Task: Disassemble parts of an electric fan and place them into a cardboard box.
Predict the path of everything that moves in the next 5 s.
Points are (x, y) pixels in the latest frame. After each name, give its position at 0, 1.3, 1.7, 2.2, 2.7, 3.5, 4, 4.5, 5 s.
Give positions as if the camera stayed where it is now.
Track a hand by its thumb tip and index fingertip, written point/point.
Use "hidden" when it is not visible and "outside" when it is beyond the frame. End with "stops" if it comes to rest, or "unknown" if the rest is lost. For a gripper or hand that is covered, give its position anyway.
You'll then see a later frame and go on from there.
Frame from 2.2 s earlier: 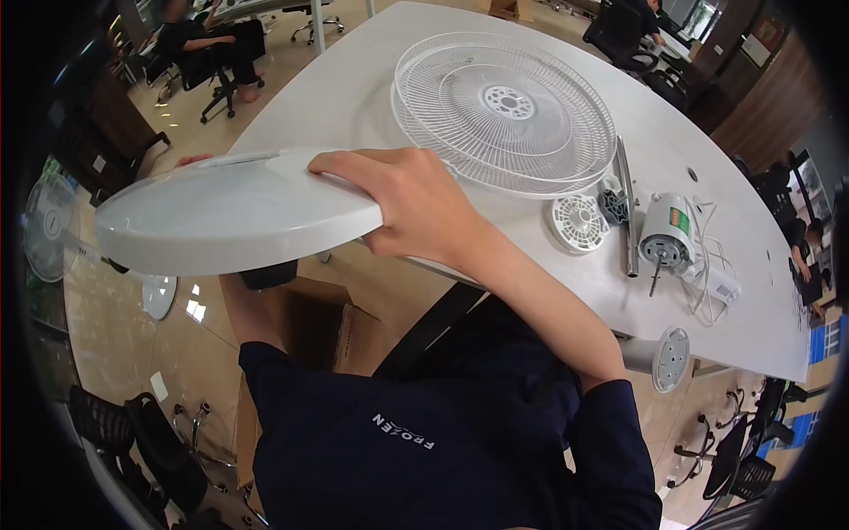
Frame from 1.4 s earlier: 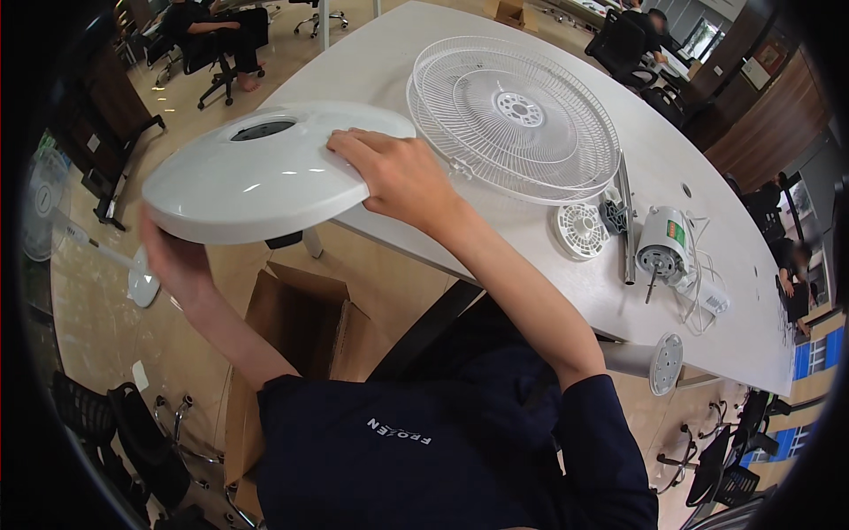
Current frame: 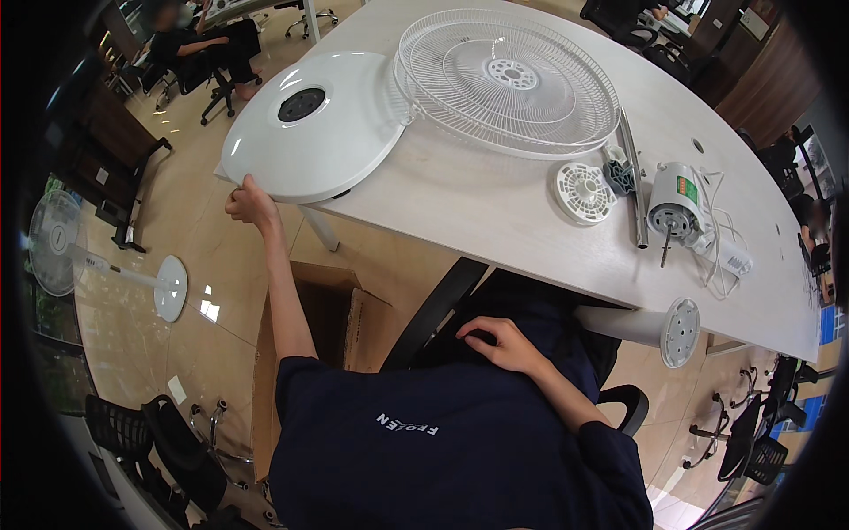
white round fan base: (316, 126) (337, 115) stops
white fan stand column with round flange: (650, 329) (701, 342) (705, 368) (729, 298) (724, 297) (769, 269) (758, 296) (723, 365) (736, 357)
orange and blue screwdriver: hidden hidden hidden (687, 214) (687, 214) (722, 190) (791, 291) (747, 389) (753, 366)
left hand: (247, 174)/(242, 190) (646, 475)/(688, 447) (670, 399)/(698, 390) (643, 382)/(684, 327) (641, 388)/(685, 339) (655, 372)/(684, 336) (652, 364)/(683, 347) (642, 388)/(673, 372) (642, 386)/(673, 368)
right hand: (468, 340)/(460, 333) (626, 358)/(643, 346) (624, 374)/(646, 366) (639, 388)/(649, 368) (693, 212)/(689, 204) (715, 188)/(721, 180) (808, 303)/(808, 285) (757, 389)/(779, 386) (750, 364)/(775, 354)

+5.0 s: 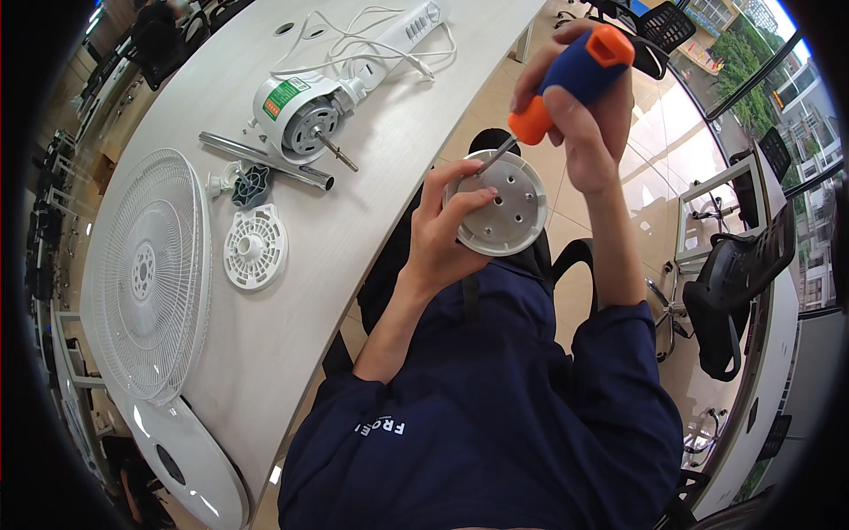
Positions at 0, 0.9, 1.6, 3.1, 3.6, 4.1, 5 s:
white fan stand column with round flange: (499, 203) (505, 188) (490, 175) (490, 187) (485, 185) (494, 193) (487, 196)
orange and blue screwdriver: (554, 98) (556, 90) (516, 87) (510, 78) (507, 77) (527, 89) (510, 76)
left hand: (506, 228)/(495, 195) (512, 226)/(496, 178) (480, 136)/(481, 121) (486, 140)/(474, 126) (483, 138)/(468, 120) (491, 143)/(480, 135) (502, 145)/(490, 126)
right hand: (548, 96)/(559, 34) (540, 51)/(564, 13) (542, 85)/(515, 17) (489, 70)/outside (462, 65)/(466, 8) (470, 63)/(476, 29) (481, 63)/outside

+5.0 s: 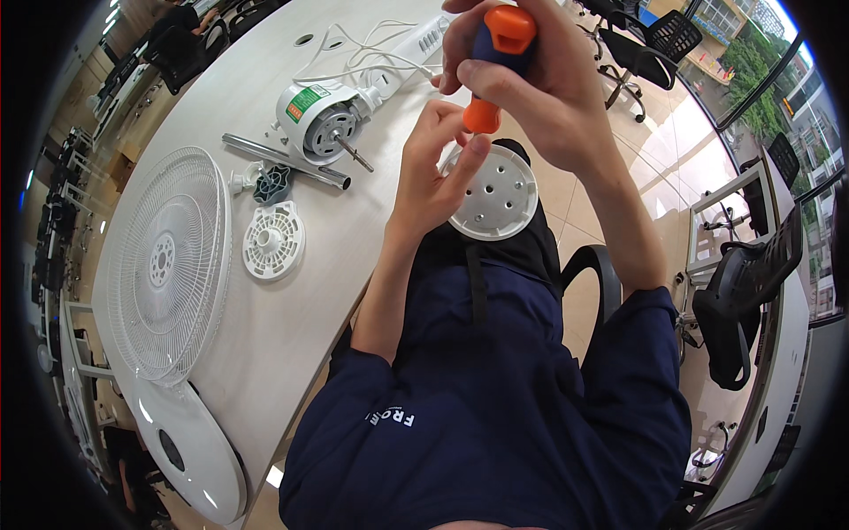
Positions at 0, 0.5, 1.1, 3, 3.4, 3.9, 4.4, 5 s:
white fan stand column with round flange: (491, 193) (490, 193) (501, 193) (496, 204) (508, 206) (505, 206) (517, 190) (485, 221)
orange and blue screwdriver: (494, 74) (496, 75) (549, 165) (543, 178) (631, 160) (610, 142) (571, 144) (515, 132)
left hand: (504, 146)/(493, 128) (477, 156)/(475, 142) (481, 161)/(462, 156) (493, 125)/(482, 106) (503, 211)/(516, 197) (497, 210)/(517, 191) (525, 196)/(520, 184) (500, 196)/(488, 190)
right hand: (474, 67)/(462, 3) (486, 79)/(460, 8) (514, 176)/(529, 148) (512, 167)/(511, 164) (662, 143)/(662, 106) (635, 125)/(642, 82) (584, 148)/(570, 106) (533, 126)/(499, 70)

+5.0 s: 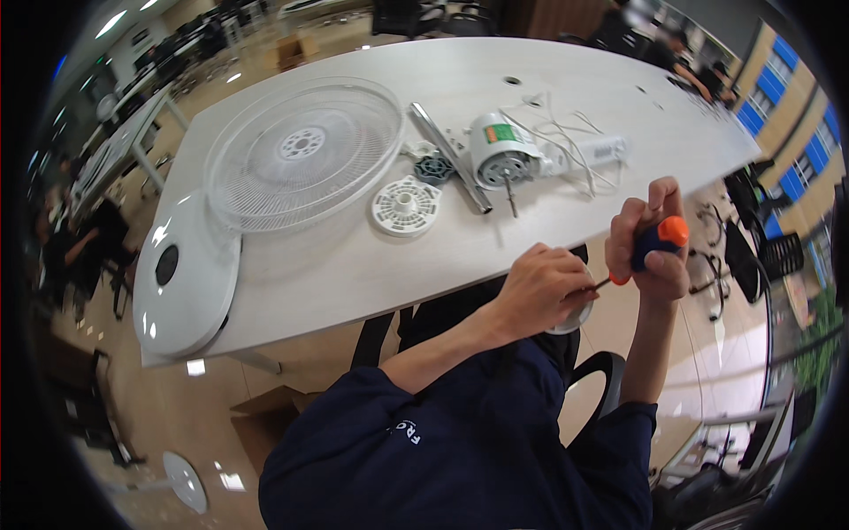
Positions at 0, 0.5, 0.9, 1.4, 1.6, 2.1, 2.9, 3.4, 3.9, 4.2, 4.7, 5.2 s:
white fan stand column with round flange: (572, 307) (522, 303) (484, 309) (514, 328) (507, 330) (509, 325) (506, 317) (523, 315) (530, 317) stops
orange and blue screwdriver: (642, 254) (546, 226) (519, 257) (556, 275) (551, 266) (567, 288) (566, 261) (599, 258) stops
left hand: (592, 297)/(589, 288) (540, 277)/(528, 271) (501, 286)/(481, 291) (526, 296)/(516, 293) (515, 292)/(502, 299) (528, 297)/(515, 294) (520, 288)/(510, 281) (543, 292)/(537, 286) (552, 295)/(544, 285) (551, 298)/(542, 287) (544, 301)/(536, 292) (546, 301)/(539, 294)
right hand: (656, 256)/(654, 212) (575, 225)/(540, 161) (509, 270)/(507, 208) (571, 268)/(556, 229) (563, 245)/(548, 211) (581, 304)/(568, 264) (547, 270)/(552, 227) (566, 266)/(576, 228) (575, 268)/(585, 220) (575, 269)/(587, 222) (590, 274)/(594, 226) (583, 265)/(594, 218)

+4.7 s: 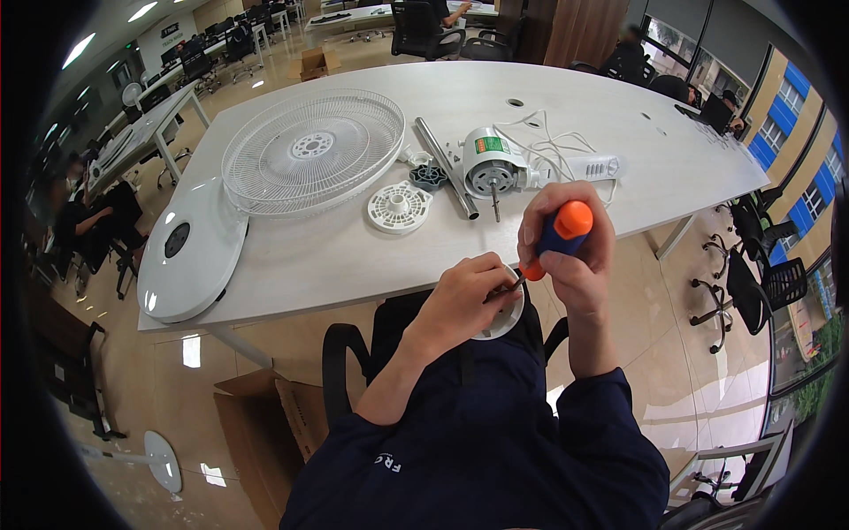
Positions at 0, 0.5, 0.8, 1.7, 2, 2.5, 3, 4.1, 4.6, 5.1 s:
white fan stand column with round flange: (500, 311) (502, 311) (491, 303) (524, 285) (545, 296) (562, 306) (554, 301) (547, 286) stops
orange and blue screwdriver: (556, 241) (556, 239) (632, 281) (565, 313) (582, 328) (596, 339) (588, 333) (581, 322) stops
left hand: (516, 298)/(509, 289) (517, 297)/(511, 290) (523, 290)/(510, 285) (553, 188)/(543, 185) (533, 138)/(536, 130) (457, 109)/(455, 106) (447, 147)/(450, 142) unknown
right hand: (543, 254)/(545, 207) (535, 245)/(546, 201) (622, 289)/(635, 256) (541, 303)/(554, 273) (561, 315)/(576, 287) (576, 326)/(592, 299) (570, 320)/(587, 294) (576, 306)/(584, 280) (574, 305)/(581, 278) (580, 308)/(588, 282)

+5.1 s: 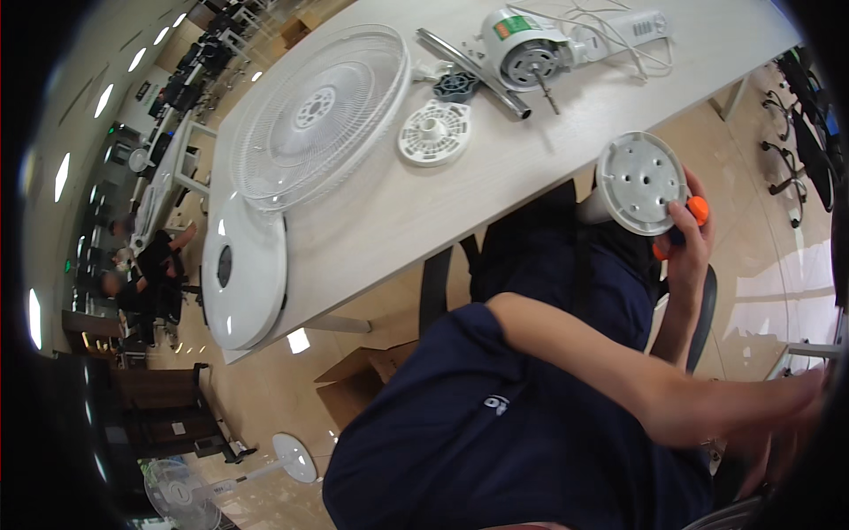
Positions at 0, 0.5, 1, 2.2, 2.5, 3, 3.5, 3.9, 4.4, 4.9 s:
white fan stand column with round flange: (637, 184) (635, 171) (636, 176) (619, 194) (630, 192) (618, 163) (660, 180) (679, 210) (679, 223) (690, 228)
orange and blue screwdriver: (682, 225) (757, 237) (729, 155) (705, 145) (659, 125) (679, 137) (718, 155) (745, 172) (775, 210) (780, 220)
right hand: (674, 204)/(675, 167) (779, 210)/(764, 183) (768, 108)/(754, 108) (644, 126)/(699, 89) (635, 138)/(659, 65) (661, 159)/(664, 100) (676, 150)/(717, 118) (710, 180)/(736, 141) (739, 184)/(781, 152) (749, 204)/(784, 170)

